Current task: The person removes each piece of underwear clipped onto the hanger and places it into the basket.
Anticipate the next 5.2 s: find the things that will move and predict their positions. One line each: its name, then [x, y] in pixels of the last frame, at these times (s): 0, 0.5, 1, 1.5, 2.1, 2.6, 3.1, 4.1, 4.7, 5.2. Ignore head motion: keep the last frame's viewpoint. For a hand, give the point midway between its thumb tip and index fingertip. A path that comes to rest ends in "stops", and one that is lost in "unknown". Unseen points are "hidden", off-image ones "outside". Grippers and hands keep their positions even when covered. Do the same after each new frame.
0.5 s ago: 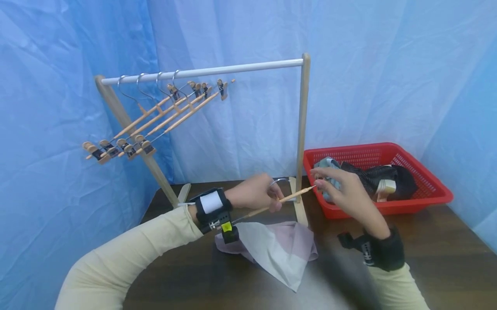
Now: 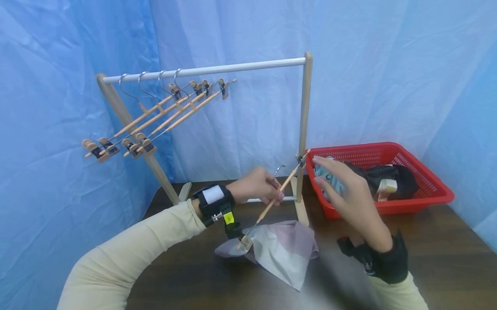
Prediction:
pink and white underwear: [276, 250] [276, 255] [261, 262] [260, 267] [258, 270] stops
wooden clip hanger: [276, 197] [279, 201] [279, 212] [275, 207] [273, 204] [273, 203] [272, 202] [268, 174] [236, 154] [206, 170]
left hand: [281, 197] [282, 198] [284, 207] [279, 200] [278, 197] [278, 196] [278, 195] [272, 175] [242, 157] [214, 173]
right hand: [310, 172] [273, 220] [249, 269] [254, 264] [256, 260] [252, 254] [250, 251] [248, 247] [264, 211] [259, 245]

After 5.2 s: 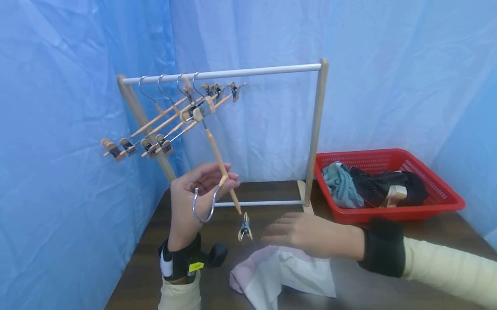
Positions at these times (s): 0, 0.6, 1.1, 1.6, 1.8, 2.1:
wooden clip hanger: [223, 171] [217, 173] [210, 173] [205, 173] [204, 173] hidden
left hand: [231, 174] [224, 177] [218, 175] [211, 174] [211, 174] unknown
right hand: [271, 248] [273, 279] [279, 277] [278, 274] [281, 272] unknown

